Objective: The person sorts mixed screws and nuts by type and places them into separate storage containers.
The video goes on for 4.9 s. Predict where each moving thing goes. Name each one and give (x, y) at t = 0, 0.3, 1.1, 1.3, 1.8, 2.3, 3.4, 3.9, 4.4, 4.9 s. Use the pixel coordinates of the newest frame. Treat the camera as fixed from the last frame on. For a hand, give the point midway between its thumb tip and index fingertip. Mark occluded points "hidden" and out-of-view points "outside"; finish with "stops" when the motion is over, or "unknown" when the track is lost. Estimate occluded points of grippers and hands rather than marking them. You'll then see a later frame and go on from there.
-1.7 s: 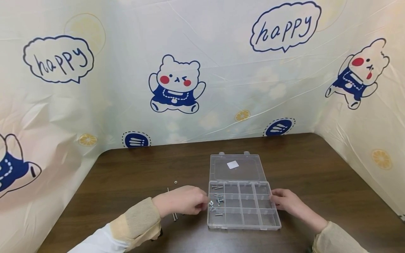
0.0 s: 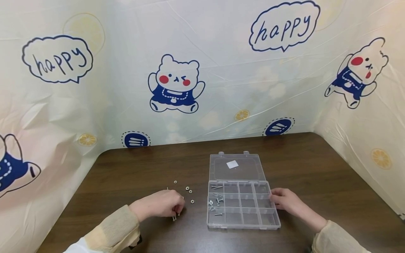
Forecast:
short silver screw: (173, 219) (172, 220) hidden hidden hidden hidden (220, 217) stops
left hand: (169, 214) (169, 216) (170, 217) (175, 213) (189, 207) (206, 209) (199, 206) (190, 197) (179, 195) (168, 201)

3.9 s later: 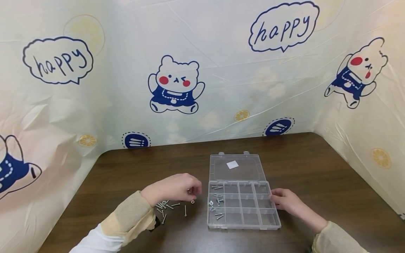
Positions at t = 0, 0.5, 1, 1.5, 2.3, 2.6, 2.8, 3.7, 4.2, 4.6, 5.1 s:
short silver screw: (159, 210) (159, 210) (159, 210) (161, 211) (164, 213) (167, 211) (171, 207) (192, 193) (211, 199) (212, 205) (212, 213)
left hand: (190, 197) (179, 195) (169, 201) (161, 209) (156, 216) (159, 211) (161, 208) (187, 194) (203, 200) (209, 211) (206, 212)

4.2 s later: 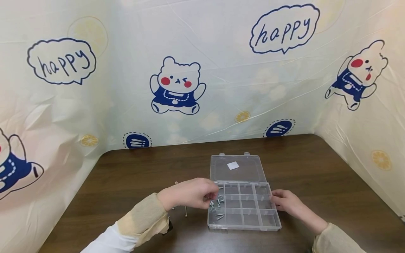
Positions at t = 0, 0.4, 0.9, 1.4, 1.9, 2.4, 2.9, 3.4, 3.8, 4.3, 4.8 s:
short silver screw: (212, 199) (212, 205) (212, 213) (212, 221) stops
short silver screw: (160, 206) (160, 206) (160, 206) (160, 206) (160, 206) (160, 206) (160, 206) (160, 206) (159, 207) (160, 206) (170, 198)
left hand: (203, 200) (209, 211) (207, 212) (194, 209) (179, 208) (167, 207) (158, 204) (154, 205) (151, 207) (151, 208) (161, 200)

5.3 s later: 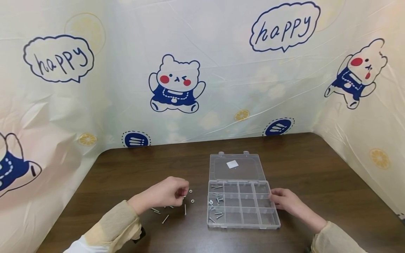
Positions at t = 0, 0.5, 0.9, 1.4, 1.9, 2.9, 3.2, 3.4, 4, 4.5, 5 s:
short silver screw: (184, 196) (200, 194) (211, 197) (216, 210) (216, 214) stops
left hand: (175, 197) (193, 195) (203, 200) (209, 208) (205, 207) (184, 190) (178, 183) (175, 180) (164, 183) (162, 188) (161, 189)

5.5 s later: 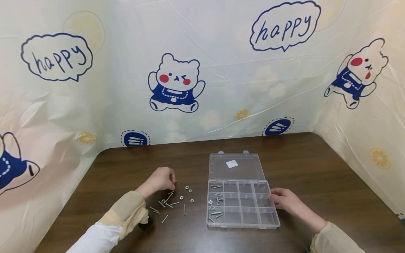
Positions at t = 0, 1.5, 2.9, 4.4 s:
short silver screw: (173, 186) (209, 193) (213, 210) (213, 210)
left hand: (166, 186) (201, 196) (205, 202) (169, 207)

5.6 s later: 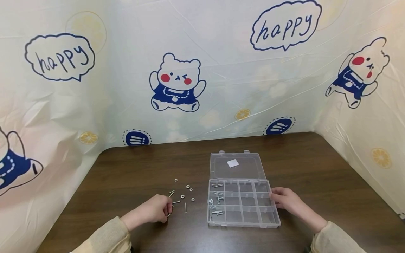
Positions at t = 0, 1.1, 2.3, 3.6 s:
long silver screw: (168, 216) (183, 205) (220, 196) (234, 214)
left hand: (159, 218) (175, 207) (213, 200) (213, 206)

